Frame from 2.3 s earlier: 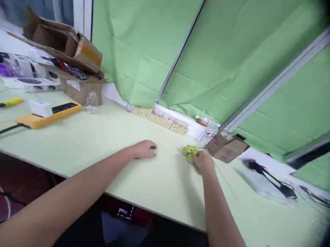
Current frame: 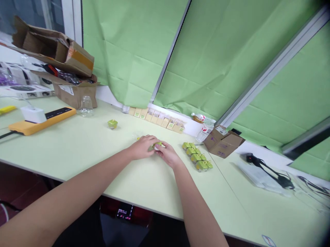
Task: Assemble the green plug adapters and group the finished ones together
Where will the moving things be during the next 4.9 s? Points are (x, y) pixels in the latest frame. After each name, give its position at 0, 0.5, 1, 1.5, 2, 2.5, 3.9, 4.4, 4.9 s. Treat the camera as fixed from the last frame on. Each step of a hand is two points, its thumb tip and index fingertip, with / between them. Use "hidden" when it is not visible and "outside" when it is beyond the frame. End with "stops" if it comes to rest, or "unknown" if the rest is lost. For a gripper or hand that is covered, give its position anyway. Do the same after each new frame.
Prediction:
green plug adapter: (158, 146) (156, 147) (154, 147) (154, 148) (153, 148) (154, 147) (153, 145) (152, 140) (156, 137)
white adapter insert: hidden hidden hidden hidden hidden hidden (158, 146) (165, 143) hidden
left hand: (155, 150)/(162, 143) (155, 151)/(163, 145) (154, 150)/(164, 145) (152, 151)/(163, 146) (153, 152)/(162, 146) (153, 151)/(161, 147) (155, 151)/(157, 143) (153, 145)/(155, 136) (157, 143)/(155, 134)
right hand: (156, 145)/(156, 143) (154, 147)/(154, 145) (154, 149)/(154, 145) (153, 148)/(153, 145) (153, 145)/(152, 146) (152, 147)/(152, 146) (157, 149)/(154, 144) (162, 147)/(163, 143) (163, 141)/(161, 139)

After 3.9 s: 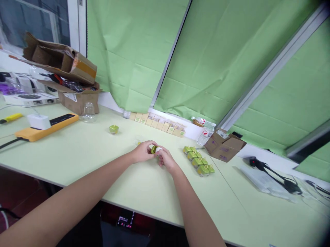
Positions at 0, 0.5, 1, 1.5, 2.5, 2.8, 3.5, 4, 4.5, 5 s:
green plug adapter: (153, 149) (152, 144) (156, 142) (156, 141) (158, 146) (156, 145) (155, 148) (161, 146) (161, 147) (157, 148)
white adapter insert: (158, 150) (165, 148) hidden hidden hidden hidden hidden hidden hidden hidden
left hand: (155, 156)/(157, 148) (153, 150)/(155, 140) (157, 147)/(155, 138) (157, 144)/(156, 139) (157, 148)/(157, 145) (156, 146)/(157, 145) (154, 148)/(154, 149) (154, 141)/(152, 143) (154, 140)/(149, 141) (153, 140)/(149, 140)
right hand: (157, 153)/(154, 149) (162, 151)/(163, 147) (163, 145)/(161, 143) (160, 144)/(160, 144) (158, 147)/(160, 145) (158, 146)/(159, 145) (155, 148)/(154, 144) (161, 145)/(163, 142) (158, 147)/(161, 145) (155, 150)/(159, 149)

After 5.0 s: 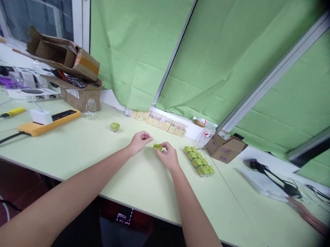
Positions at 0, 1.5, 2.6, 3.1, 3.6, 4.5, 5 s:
green plug adapter: (158, 147) (154, 152) (155, 146) (156, 146) (155, 143) (159, 146) (159, 146)
left hand: (155, 139)/(150, 139) (153, 157)/(157, 149) (155, 150)/(161, 143) (155, 149)/(162, 142) (155, 147)/(159, 139) (157, 151)/(164, 142) (158, 153)/(164, 144)

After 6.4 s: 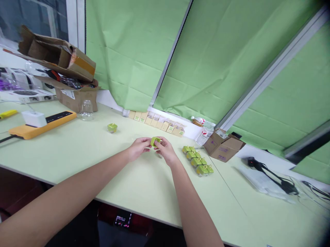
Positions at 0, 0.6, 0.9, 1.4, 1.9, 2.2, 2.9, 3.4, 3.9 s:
green plug adapter: (155, 142) (150, 138) (150, 139) (152, 143) (152, 142) (151, 139) (151, 138) (150, 139) (150, 141)
white adapter insert: hidden (160, 148) (159, 148) (157, 145) (156, 144) (155, 141) stops
left hand: (155, 141)/(155, 142) (149, 136)/(148, 139) (149, 138)/(148, 140) (151, 139)/(150, 142) (150, 138)/(149, 141) (150, 136)/(149, 139) (150, 135)/(149, 137) (150, 135)/(149, 138) (152, 139)/(150, 140)
right hand: (155, 140)/(155, 138) (158, 153)/(159, 148) (156, 152)/(156, 147) (154, 147)/(158, 144) (153, 147)/(155, 142) (154, 143)/(155, 138) (155, 142)/(157, 136) (152, 142)/(156, 137) (152, 146)/(155, 139)

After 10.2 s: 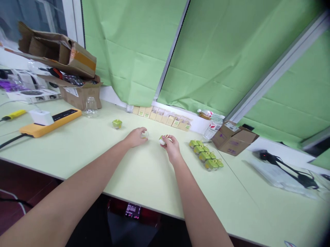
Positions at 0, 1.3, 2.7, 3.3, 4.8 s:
green plug adapter: (162, 140) (156, 144) (156, 144) (139, 130) (122, 125)
left hand: (149, 139)/(148, 130) (157, 152)/(159, 142) (159, 147)/(160, 143) (143, 133)/(141, 130) (143, 129)/(144, 125)
right hand: (163, 136)/(166, 137) (156, 145)/(155, 141) (157, 141)/(156, 142) (163, 138)/(163, 142) (210, 160)/(223, 158)

